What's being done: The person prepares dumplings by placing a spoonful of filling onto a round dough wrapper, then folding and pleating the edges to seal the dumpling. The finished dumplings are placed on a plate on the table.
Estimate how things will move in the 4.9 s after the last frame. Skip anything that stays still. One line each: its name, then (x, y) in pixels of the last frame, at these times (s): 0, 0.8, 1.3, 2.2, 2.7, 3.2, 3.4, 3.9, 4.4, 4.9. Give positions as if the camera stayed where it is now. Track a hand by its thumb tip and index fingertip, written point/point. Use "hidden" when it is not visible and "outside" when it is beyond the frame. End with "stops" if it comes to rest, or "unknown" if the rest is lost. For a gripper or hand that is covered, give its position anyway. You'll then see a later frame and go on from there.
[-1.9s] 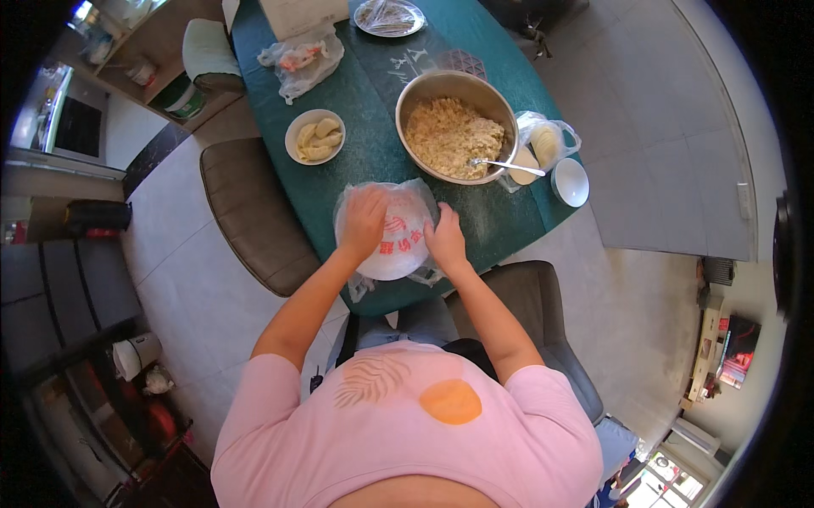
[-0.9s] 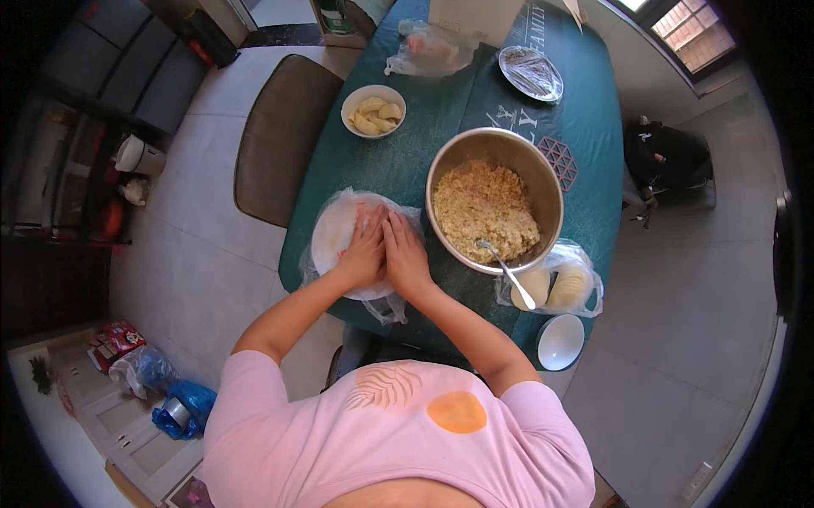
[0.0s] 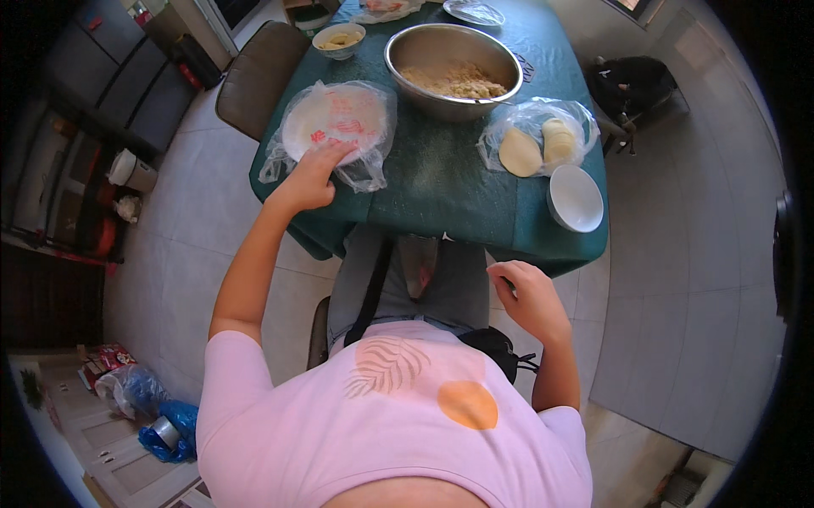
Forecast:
left hand: (330, 178)/(352, 149) (328, 188)/(349, 164) (316, 263)/(324, 247) (340, 290)/(347, 275) (466, 223)/(479, 218) (506, 161)/(509, 155) (507, 160)/(509, 157) (513, 156)/(513, 162) (503, 170)/(500, 164) (499, 168)/(498, 172)
right hand: (498, 281)/(494, 273) (530, 164)/(526, 161) (503, 168)/(509, 167) (523, 142)/(520, 141) (522, 149)/(522, 149) (523, 155)/(518, 150) (524, 156)/(522, 152) (521, 160)/(516, 156) (526, 148)/(522, 147) (525, 152)/(521, 151)

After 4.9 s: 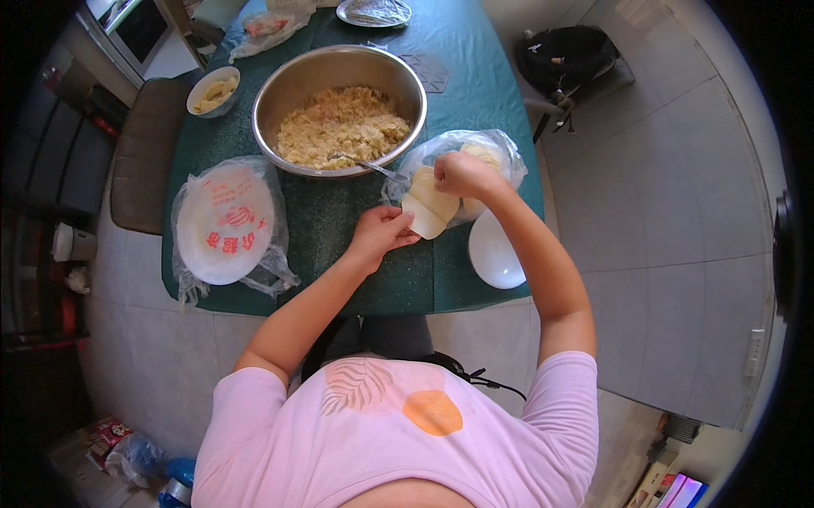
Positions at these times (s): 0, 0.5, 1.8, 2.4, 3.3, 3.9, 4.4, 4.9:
metal spoon: (368, 165) (368, 165) (344, 125) (380, 95) (302, 164) (341, 171) (374, 119) (317, 164)
round dumpling wrapper: (426, 212) (363, 244) (282, 248) (319, 212) (298, 247) (287, 236) (290, 204) (301, 175)
left hand: (411, 216)/(412, 217) (329, 237)/(343, 229) (273, 243)/(287, 230) (311, 212)/(321, 197) (289, 235)/(299, 225) (275, 222)/(298, 212) (269, 185)/(297, 176) (268, 158)/(303, 145)
right hand: (443, 183)/(438, 180) (437, 173)/(435, 162) (364, 150)/(361, 140) (403, 112)/(401, 107) (340, 184)/(331, 173) (384, 156)/(370, 167) (454, 107)/(427, 109) (388, 214)/(374, 198)

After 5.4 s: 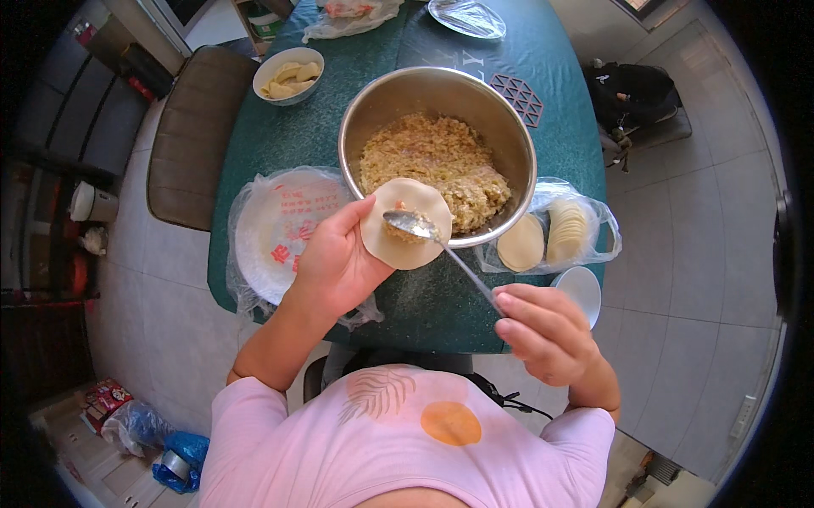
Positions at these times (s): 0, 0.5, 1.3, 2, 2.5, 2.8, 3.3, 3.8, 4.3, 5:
metal spoon: (455, 258) (424, 192) (473, 159) (479, 239) (480, 236) (464, 240) (453, 219) (465, 249) stops
round dumpling wrapper: (406, 224) (363, 266) (377, 235) (408, 211) (410, 209) (416, 218) (400, 249) (501, 341) (550, 362) (551, 342)
left hand: (366, 197)/(405, 187) (336, 249)/(359, 237) (339, 206)/(377, 196) (368, 182)/(409, 173) (368, 182)/(411, 172) (376, 187)/(416, 179) (381, 279)/(403, 218) (480, 364)/(511, 319) (530, 384)/(562, 339) (534, 363)/(560, 316)
right hand: (510, 334)/(505, 317) (463, 217)/(455, 207) (554, 159)/(529, 159) (521, 331)/(522, 311) (534, 326)/(533, 305) (523, 317)/(517, 296) (488, 270)/(481, 244) (571, 304)/(556, 289) (582, 344)/(568, 339) (581, 318)/(571, 305)

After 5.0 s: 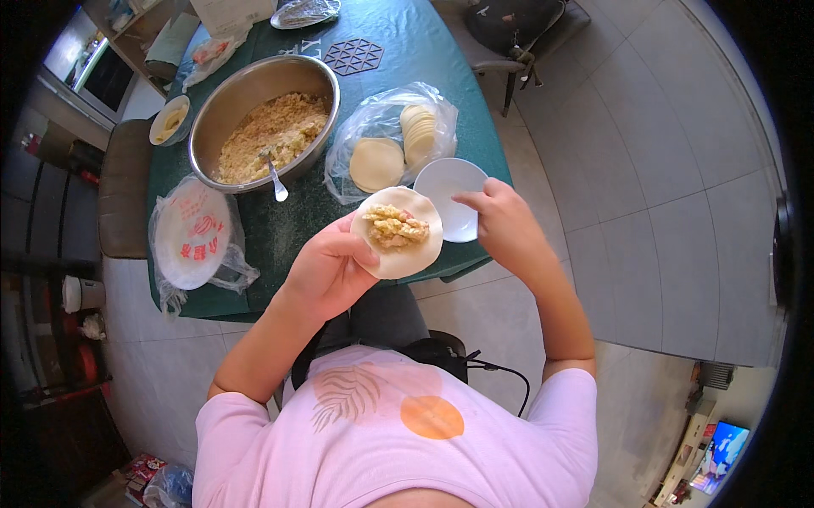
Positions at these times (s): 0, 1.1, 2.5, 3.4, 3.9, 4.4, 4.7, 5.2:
round dumpling wrapper: (397, 232) (419, 255) (388, 264) (382, 272) (383, 272) (381, 275) (373, 272) (370, 277)
left hand: (373, 259)/(405, 203) (392, 285)/(434, 227) (404, 250)/(404, 234) (401, 260)/(402, 248) (397, 265)/(399, 252) (394, 274)/(397, 258) (383, 268)/(383, 248) (382, 278)/(383, 253)
right hand: (482, 214)/(458, 202) (467, 218)/(425, 213) (431, 253)/(435, 239) (426, 269)/(426, 250) (426, 268)/(426, 250) (415, 278)/(410, 257) (415, 270)/(414, 253) (406, 277)/(402, 259)

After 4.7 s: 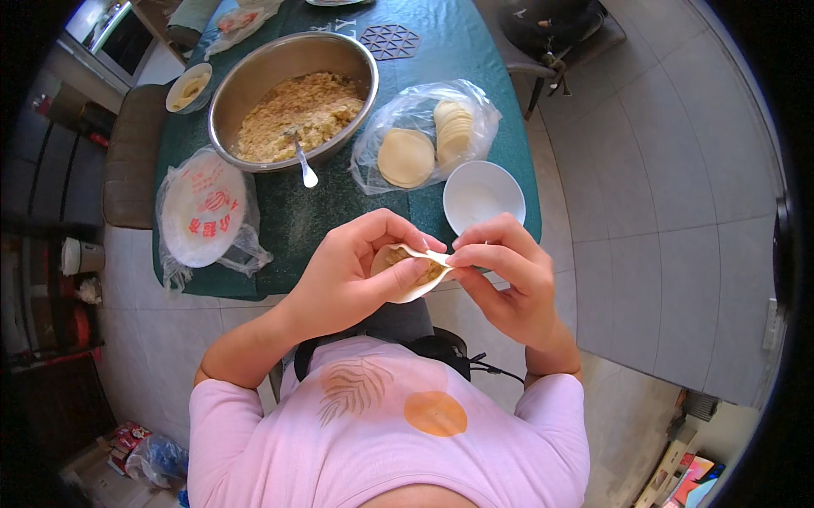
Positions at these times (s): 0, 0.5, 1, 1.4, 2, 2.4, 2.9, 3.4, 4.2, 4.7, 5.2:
round dumpling wrapper: (411, 272) (408, 277) (404, 276) (409, 277) (411, 282) (416, 283) (420, 280) (420, 280) (414, 285) (382, 278) (252, 251)
left hand: (421, 268)/(423, 247) (420, 278)/(423, 253) (412, 276)/(412, 257) (411, 279)/(411, 257) (409, 285)/(414, 270) (411, 284)/(416, 266) (410, 290)/(420, 263) (410, 288)/(399, 253) (402, 286)/(399, 252) (375, 277)/(368, 245) (240, 254)/(233, 246)
right hand: (453, 274)/(457, 257) (443, 279)/(446, 263) (439, 286)/(439, 265) (439, 286)/(439, 265) (434, 288)/(434, 267) (432, 292)/(431, 271) (435, 279)/(433, 262) (430, 276)/(433, 255) (426, 281)/(422, 267) (382, 273)/(369, 243) (269, 275)/(266, 230)

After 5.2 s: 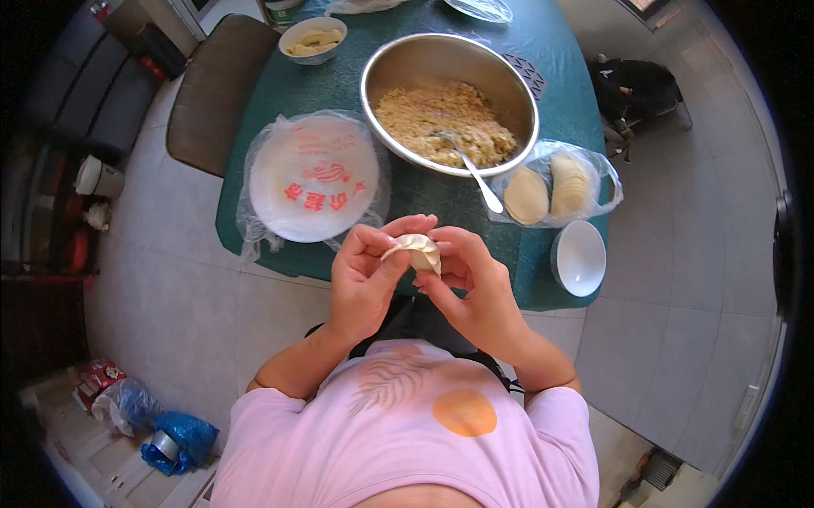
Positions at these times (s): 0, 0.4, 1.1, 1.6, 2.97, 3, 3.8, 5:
round dumpling wrapper: (415, 253) (320, 226) (286, 213) (290, 211) (303, 139) (303, 138) (317, 129) (329, 127)
round dumpling wrapper: (525, 197) (525, 197) (525, 197) (525, 197) (525, 197) (525, 197) (527, 201) (505, 270)
left hand: (403, 253)/(394, 241) (336, 248)/(331, 236) (315, 236)/(309, 225) (326, 240)/(319, 225) (298, 147)/(301, 139) (299, 146)/(301, 138) (296, 154)/(300, 143) (485, 284)/(514, 218)
right hand: (422, 281)/(434, 236) (361, 252)/(353, 220) (337, 243)/(327, 211) (342, 244)/(327, 216) (351, 245)/(333, 226) (353, 247)/(337, 229) (531, 199)/(533, 186) (546, 281)/(543, 260)

